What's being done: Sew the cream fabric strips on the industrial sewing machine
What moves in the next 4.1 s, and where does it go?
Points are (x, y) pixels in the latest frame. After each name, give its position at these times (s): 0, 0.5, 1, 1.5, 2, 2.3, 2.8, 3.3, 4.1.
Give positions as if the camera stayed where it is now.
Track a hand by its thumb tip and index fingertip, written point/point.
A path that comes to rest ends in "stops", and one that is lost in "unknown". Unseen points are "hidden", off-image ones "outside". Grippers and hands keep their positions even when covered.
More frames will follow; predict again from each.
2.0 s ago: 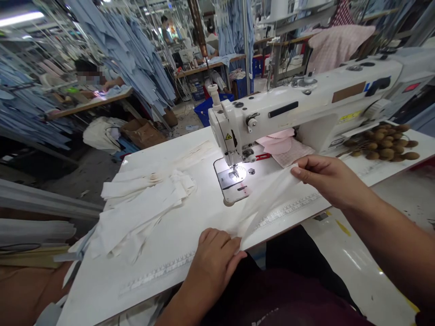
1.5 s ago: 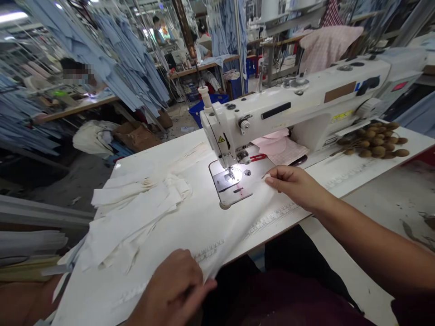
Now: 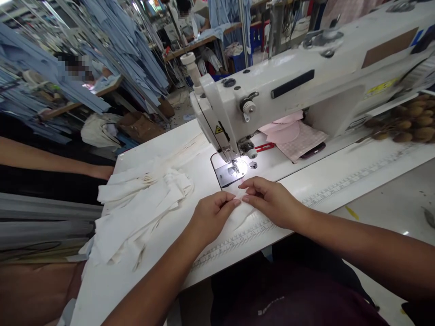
cream fabric strip: (212, 241) (212, 242) (210, 236) (206, 224) (207, 211) (208, 209) (210, 207) (210, 212) hidden
left hand: (239, 200)/(237, 207) (240, 198)/(238, 199) (236, 190)/(236, 195) (233, 182)/(232, 180) (231, 170)/(223, 172) (230, 169)/(223, 171) (231, 169)/(223, 174) (234, 182)/(237, 183) (231, 173)/(237, 175)
right hand: (245, 198)/(239, 190) (244, 198)/(238, 190) (246, 195)/(242, 186) (247, 190)/(244, 192) (242, 182)/(244, 180) (242, 182)/(242, 179) (242, 181)/(242, 178) (247, 174)/(242, 177) (240, 173)/(242, 176)

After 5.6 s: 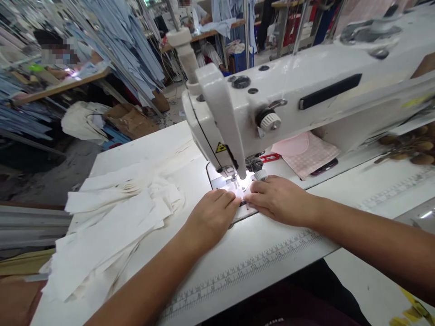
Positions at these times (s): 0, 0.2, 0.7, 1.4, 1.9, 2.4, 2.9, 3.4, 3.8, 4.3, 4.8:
cream fabric strip: hidden hidden hidden hidden (168, 260) outside (78, 278) hidden hidden hidden hidden
stack of long cream fabric strips: (143, 170) (143, 170) (143, 170) (143, 170) (143, 170) (143, 170) (143, 170) (143, 170) (136, 169) (139, 165) outside
left hand: (234, 205)/(243, 202) (234, 206)/(242, 203) (228, 194)/(236, 192) (226, 189)/(230, 187) (205, 205)/(208, 210) unknown
right hand: (248, 203)/(249, 203) (246, 205)/(247, 202) (242, 197)/(240, 191) (247, 183)/(258, 193) (261, 174)/(267, 181) (254, 188)/(258, 191) (246, 206)/(249, 203) (245, 202)/(245, 206) (246, 201)/(246, 207) (243, 201)/(244, 209) (234, 224)/(235, 223)

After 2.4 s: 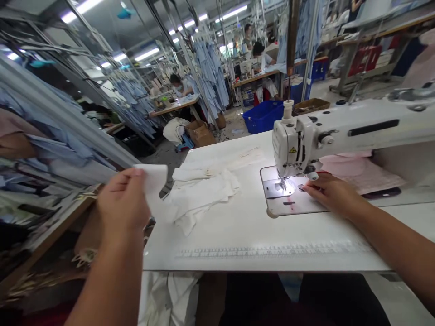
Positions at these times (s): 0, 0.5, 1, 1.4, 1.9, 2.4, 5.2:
cream fabric strip: (156, 192) (196, 202) hidden hidden hidden hidden hidden
stack of long cream fabric strips: (217, 166) (217, 166) (217, 166) (215, 160) (216, 159) (125, 140) (338, 158)
left hand: (140, 169)/(145, 167) (218, 175)/(218, 180) (239, 161)/(236, 153) (237, 151)/(235, 156) (235, 139)/(233, 140) (102, 89)/(101, 97) outside
right hand: (303, 186)/(304, 192) (296, 194)/(296, 198) (294, 195)/(291, 201) (294, 194)/(292, 201) (293, 193)/(291, 202) (287, 200)/(285, 204) unknown

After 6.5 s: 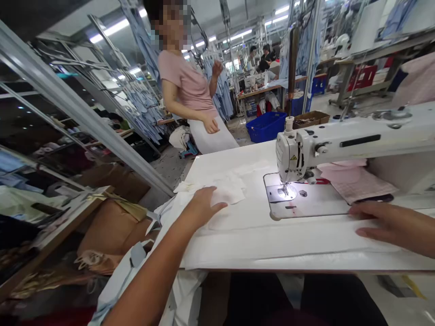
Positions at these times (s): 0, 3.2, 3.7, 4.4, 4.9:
stack of long cream fabric strips: (279, 241) (264, 249) (270, 239) (287, 230) (287, 230)
cream fabric strip: hidden hidden hidden (281, 236) (262, 228)
left hand: (222, 205)/(215, 192) (205, 279)/(207, 239) (199, 232)/(199, 220) (195, 236)/(190, 237) (189, 222)/(188, 227)

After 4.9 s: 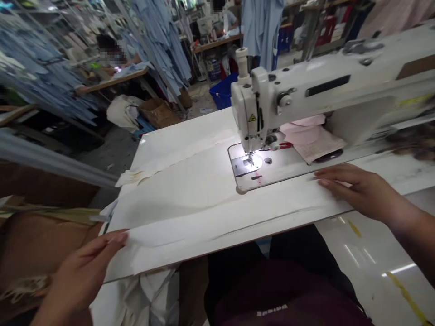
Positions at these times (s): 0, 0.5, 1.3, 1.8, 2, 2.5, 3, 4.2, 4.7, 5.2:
cream fabric strip: (224, 213) (179, 190) (193, 201) (194, 202) (199, 202) (200, 203) (199, 203) (203, 191) (207, 188) (207, 187)
right hand: (322, 179)/(317, 181) (256, 174)/(249, 168) (254, 177)/(248, 162) (255, 171)/(250, 164) (255, 173)/(250, 165) (254, 172)/(250, 163) (258, 173)/(254, 163) (259, 173)/(259, 174) (258, 172)/(258, 171) (260, 170)/(257, 170)

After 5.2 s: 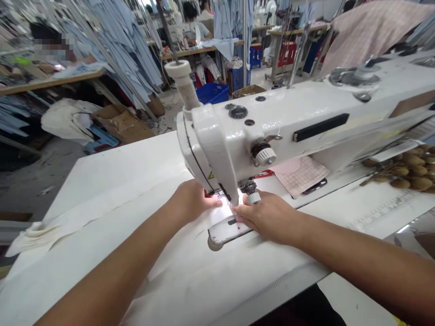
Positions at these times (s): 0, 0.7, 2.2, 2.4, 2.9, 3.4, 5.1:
cream fabric strip: (167, 246) (160, 255) (137, 241) (125, 249) (92, 273) stops
cream fabric strip: hidden hidden hidden hidden hidden (225, 276) (91, 280)
left hand: (220, 203)/(211, 201) (219, 227)/(232, 224) (205, 213)/(210, 211) (191, 221)/(198, 213) outside/(76, 320) outside/(80, 318) unknown
right hand: (239, 217)/(235, 214) (255, 218)/(239, 221) (266, 186)/(257, 185) (264, 184)/(257, 181) (308, 246)/(301, 236) (303, 248)/(313, 250) (232, 230)/(226, 220)

